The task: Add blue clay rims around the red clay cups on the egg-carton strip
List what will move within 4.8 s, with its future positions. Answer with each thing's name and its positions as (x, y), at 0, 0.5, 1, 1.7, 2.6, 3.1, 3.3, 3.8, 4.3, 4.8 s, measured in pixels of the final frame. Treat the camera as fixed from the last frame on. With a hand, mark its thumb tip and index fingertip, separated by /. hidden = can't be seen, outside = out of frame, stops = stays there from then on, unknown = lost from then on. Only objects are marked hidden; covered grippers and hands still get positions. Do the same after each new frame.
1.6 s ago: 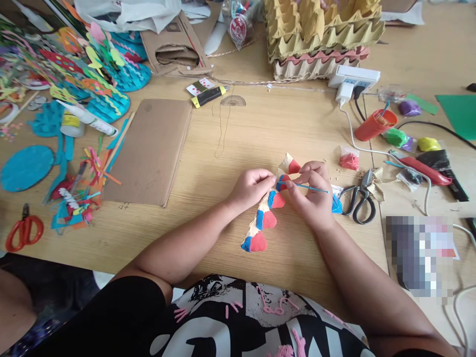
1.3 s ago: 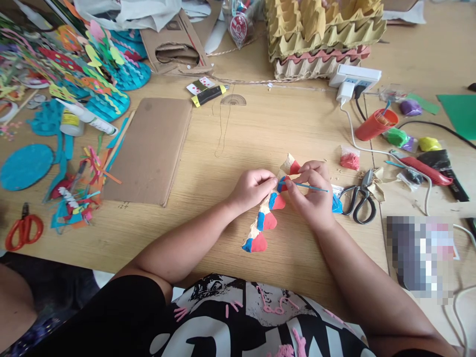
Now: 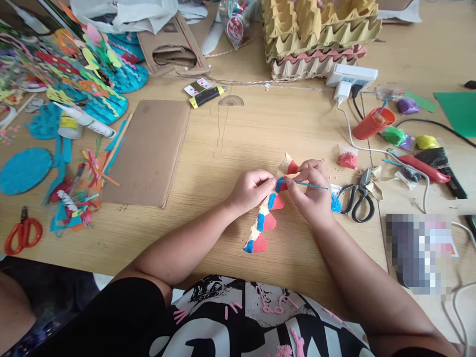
egg-carton strip with red and blue clay cups: (272, 201) (272, 201) (271, 202) (272, 202) (272, 203) (272, 204) (272, 204) (273, 204) (271, 200) (265, 189)
left hand: (277, 179)/(269, 192) (277, 180)/(270, 193) (276, 179)/(272, 191) (278, 181)/(274, 192) (278, 182)/(273, 193) (278, 182)/(273, 193) (277, 181)/(272, 193) (278, 181)/(272, 193) (276, 176)/(273, 186) (272, 163)/(262, 176)
right hand: (286, 179)/(293, 184) (287, 179)/(294, 183) (291, 176)/(298, 181) (290, 177)/(298, 182) (291, 176)/(298, 182) (291, 177)/(298, 184) (293, 175)/(300, 183) (294, 175)/(299, 181) (300, 172)/(304, 179) (289, 185)/(293, 186)

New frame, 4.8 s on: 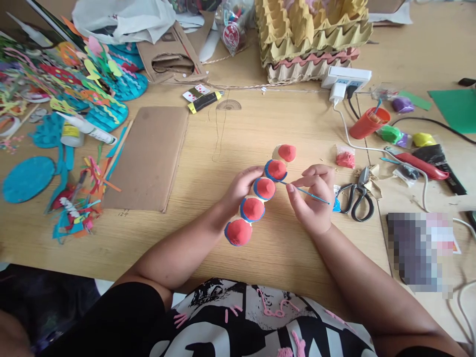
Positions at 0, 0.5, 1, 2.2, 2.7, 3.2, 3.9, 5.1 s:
left hand: (270, 165)/(261, 178) (269, 168)/(271, 178) (271, 170)/(272, 178) (270, 164)/(267, 181) (272, 165)/(267, 184) (268, 166)/(270, 184) (272, 169)/(269, 187) (273, 178)/(267, 191)

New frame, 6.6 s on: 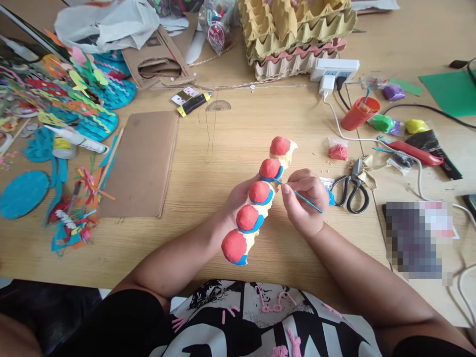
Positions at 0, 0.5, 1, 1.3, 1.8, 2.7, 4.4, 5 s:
thin blue sculpting tool: (300, 195) (301, 196) (303, 193) (302, 191) (304, 189) (306, 189) (310, 186) (310, 185)
left hand: (256, 174)/(262, 181) (254, 167)/(268, 174) (258, 166)/(274, 172) (254, 169)/(267, 175) (251, 168)/(266, 171) (245, 166)/(267, 168) (251, 168)/(274, 167) (251, 166)/(274, 170)
right hand: (282, 187)/(288, 192) (282, 186)/(288, 191) (285, 183)/(290, 189) (285, 182)/(291, 190) (287, 180)/(293, 187) (288, 181)/(293, 187) (293, 176)/(297, 183) (294, 175)/(297, 183)

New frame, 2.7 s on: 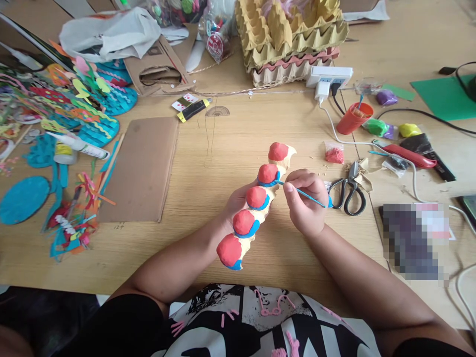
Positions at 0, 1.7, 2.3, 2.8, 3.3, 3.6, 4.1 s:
right hand: (285, 185)/(290, 191) (289, 179)/(293, 187) (290, 179)/(294, 186) (290, 178)/(295, 185) stops

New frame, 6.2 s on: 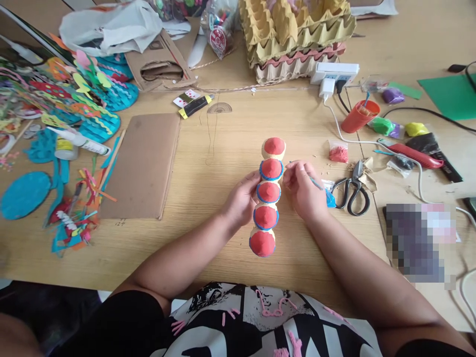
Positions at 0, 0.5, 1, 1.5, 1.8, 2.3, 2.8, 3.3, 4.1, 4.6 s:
egg-carton strip with red and blue clay cups: (269, 196) (272, 194) (273, 196) (281, 198) (277, 199) (277, 199) (274, 199) (273, 199) (274, 202) (275, 205)
thin blue sculpting tool: (312, 179) (306, 182) (306, 185) (307, 184) (305, 184) (301, 185) (324, 181) (315, 184) (308, 181) (305, 180)
right hand: (299, 162)/(289, 169) (291, 169)/(280, 172) (286, 178)/(282, 175) (289, 175)/(285, 178) (288, 181)/(281, 176) (281, 182)/(276, 176) (305, 167)/(311, 169) (291, 181)/(292, 177) (283, 181)/(288, 177) (283, 183)/(284, 181)

